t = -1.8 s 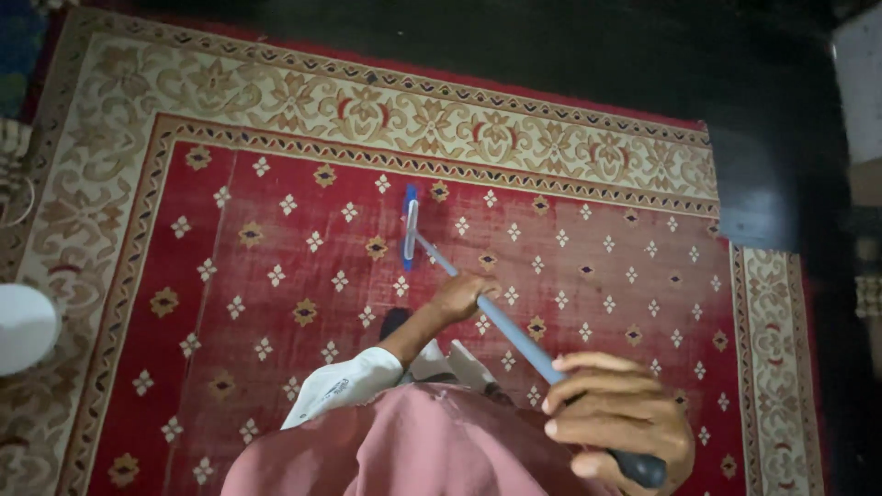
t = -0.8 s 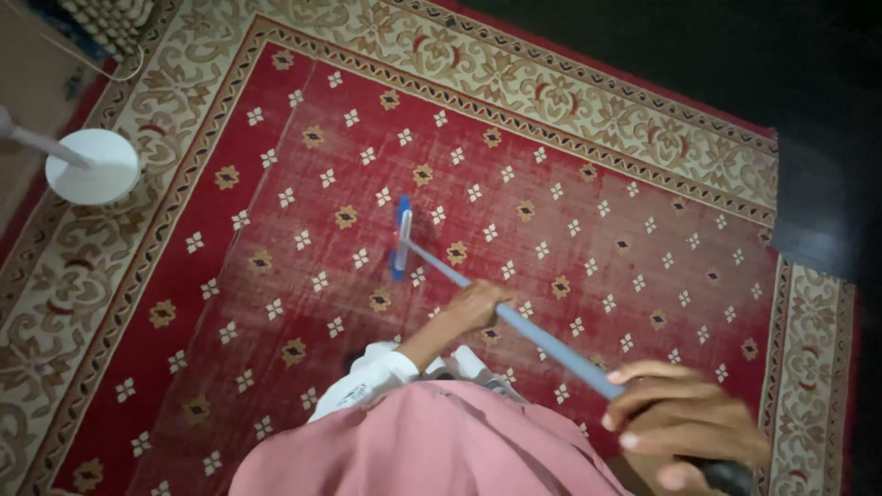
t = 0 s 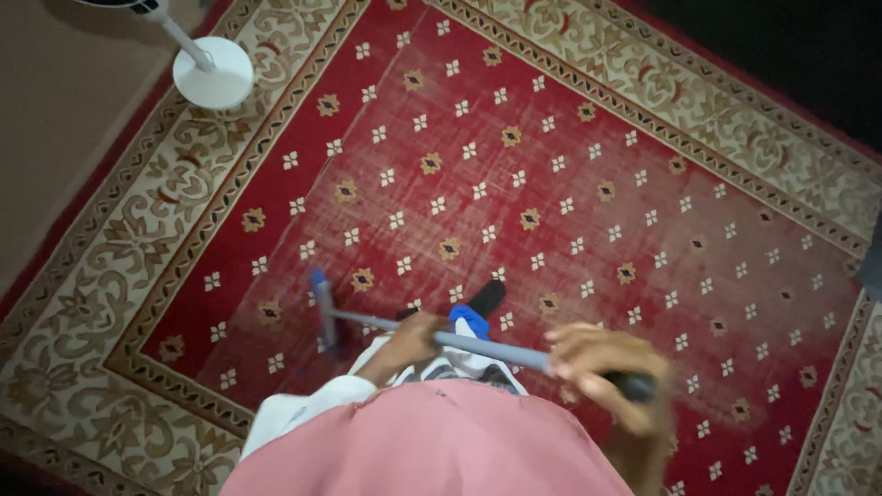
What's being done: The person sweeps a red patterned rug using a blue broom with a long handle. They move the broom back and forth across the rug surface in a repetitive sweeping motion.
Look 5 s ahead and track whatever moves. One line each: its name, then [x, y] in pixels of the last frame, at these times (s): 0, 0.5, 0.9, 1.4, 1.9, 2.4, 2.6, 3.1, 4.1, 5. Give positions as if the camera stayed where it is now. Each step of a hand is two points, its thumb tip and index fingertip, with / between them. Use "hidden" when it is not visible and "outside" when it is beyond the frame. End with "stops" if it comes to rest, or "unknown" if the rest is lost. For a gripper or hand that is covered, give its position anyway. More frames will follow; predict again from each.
blue long-handled broom: [445, 339] [469, 327] [449, 310] [554, 255] [474, 226] [519, 112] [448, 107] [523, 123] [514, 256] [430, 385]
left hand: [436, 346]/[450, 325] [462, 323]/[472, 328] [438, 321]/[448, 312] [540, 264]/[552, 261] [457, 257]/[455, 251] [509, 160]/[509, 161] [431, 151]/[440, 147] [509, 166]/[515, 167] [487, 273]/[499, 272] [434, 375]/[452, 376]
right hand: [579, 391]/[563, 379] [637, 464]/[614, 445] [584, 337]/[564, 323] [752, 380]/[717, 357] [626, 226]/[604, 212] [664, 94]/[635, 116] [564, 68]/[547, 72] [654, 99]/[632, 97] [677, 312]/[654, 293] outside/[519, 495]

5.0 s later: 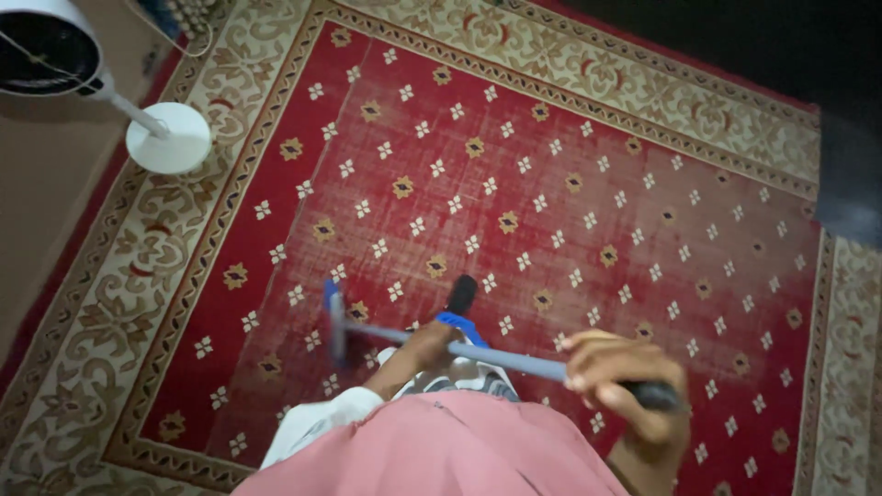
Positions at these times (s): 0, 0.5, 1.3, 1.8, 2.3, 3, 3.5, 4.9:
blue long-handled broom: [459, 349] [465, 386] [665, 404] [573, 322] [684, 194] [617, 135] [721, 64] [589, 158]
left hand: [454, 353]/[471, 350] [451, 383]/[459, 383] [628, 382]/[644, 374] [533, 341]/[534, 332] [639, 227]/[631, 229] [571, 187]/[569, 188] [653, 125]/[665, 121] [544, 210]/[541, 209]
right hand: [596, 398]/[578, 392] outside/[594, 474] outside [761, 372]/[748, 353] outside/[848, 239] [808, 64]/[798, 50] outside [773, 87]/[759, 81]

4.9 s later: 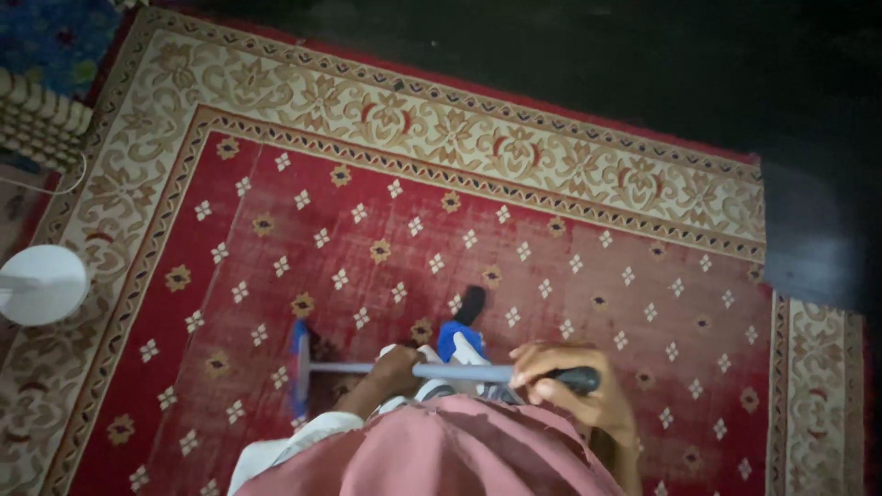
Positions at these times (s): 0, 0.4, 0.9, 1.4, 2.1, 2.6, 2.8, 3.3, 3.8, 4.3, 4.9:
blue long-handled broom: [423, 371] [491, 379] [378, 468] [448, 492] outside outside outside outside [253, 390] [192, 376] [180, 246]
left hand: [419, 380]/[418, 375] [495, 359]/[490, 362] [381, 444]/[379, 440] [445, 452]/[455, 454] outside outside outside [248, 476]/[259, 461] [312, 368]/[315, 368] [245, 383]/[252, 372] [255, 267]/[263, 263]
right hand: [538, 393]/[522, 386] outside outside outside outside outside outside outside outside [186, 360]/[173, 363] [63, 294]/[107, 299]

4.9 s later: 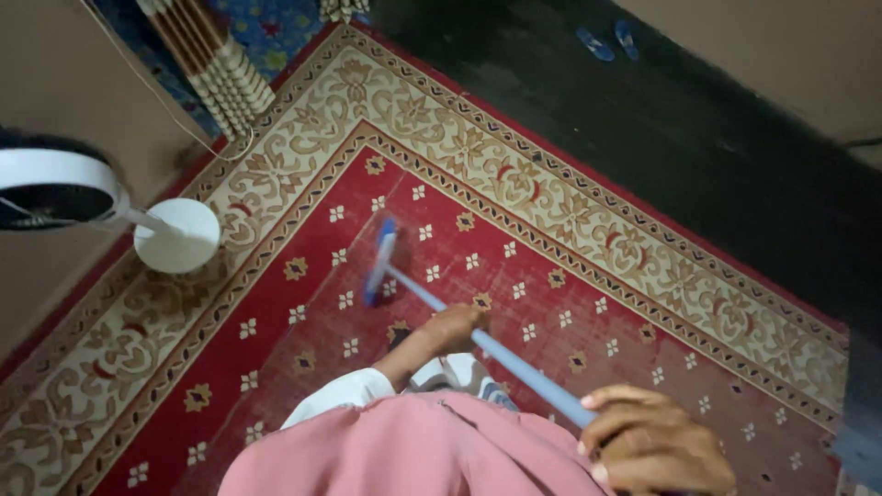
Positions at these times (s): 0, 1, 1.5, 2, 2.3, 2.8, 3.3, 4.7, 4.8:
blue long-handled broom: [482, 339] [523, 385] [426, 461] outside outside outside outside outside outside
left hand: [472, 343]/[480, 341] [516, 377]/[513, 377] [413, 455]/[417, 442] outside outside outside outside outside outside
right hand: [618, 492]/[602, 480] outside outside outside outside outside outside outside outside

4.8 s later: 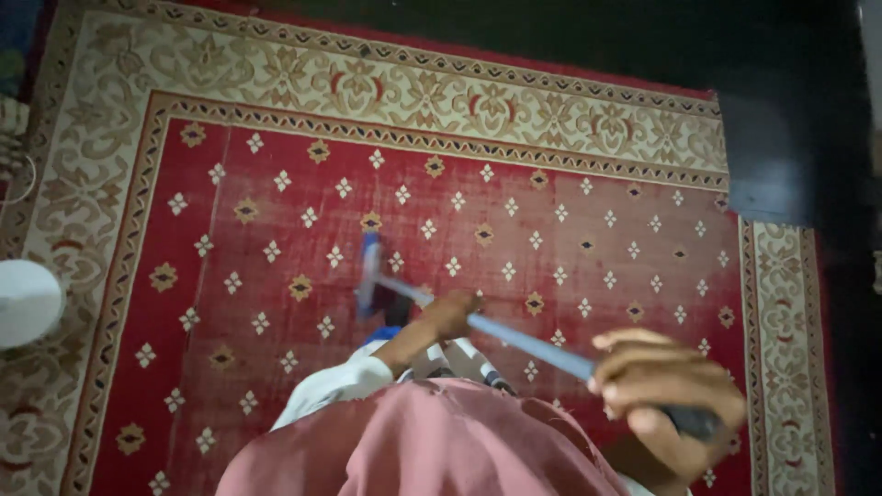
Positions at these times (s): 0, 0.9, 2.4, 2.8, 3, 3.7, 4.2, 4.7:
blue long-handled broom: [478, 321] [463, 273] [410, 389] outside outside outside [231, 356] [214, 374]
left hand: [471, 322]/[478, 316] [449, 283]/[456, 286] [428, 369]/[431, 369] [306, 463]/[303, 446] [299, 436]/[296, 443] [277, 461]/[264, 452] [298, 308]/[296, 315] [264, 360]/[271, 345]
right hand: [633, 417]/[614, 401] [582, 338]/[569, 327] outside outside outside outside outside [237, 400]/[220, 404]

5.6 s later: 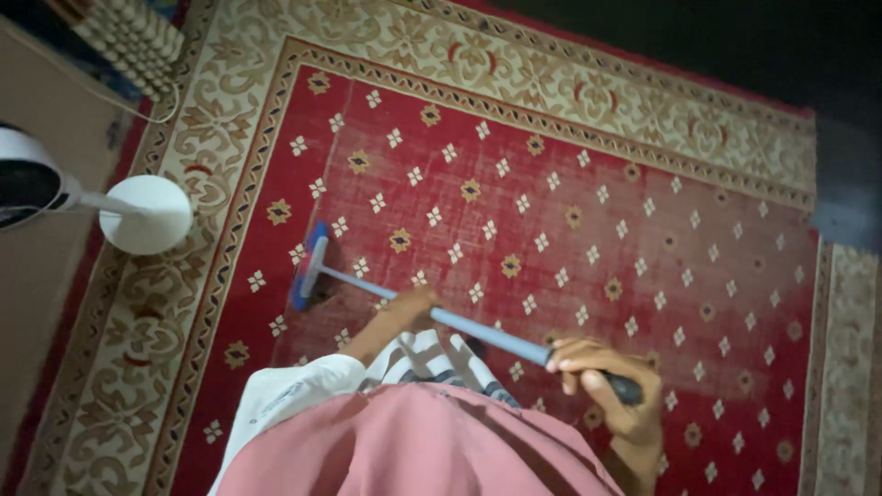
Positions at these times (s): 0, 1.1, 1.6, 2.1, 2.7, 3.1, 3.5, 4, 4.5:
blue long-handled broom: [441, 316] [511, 438] [523, 397] [532, 368] [505, 311] [642, 320] [650, 325] [657, 338] [564, 339]
left hand: [427, 321]/[436, 318] [489, 408]/[488, 411] [496, 374]/[506, 382] [508, 364]/[514, 371] [475, 318]/[482, 319] [589, 323]/[603, 327] [600, 323]/[617, 326] [610, 335]/[620, 340] [527, 344]/[532, 327]
right hand: [581, 376]/[563, 365] outside outside outside [641, 399]/[631, 385] [857, 442]/[822, 421] outside/[873, 429] outside [775, 402]/[758, 387]

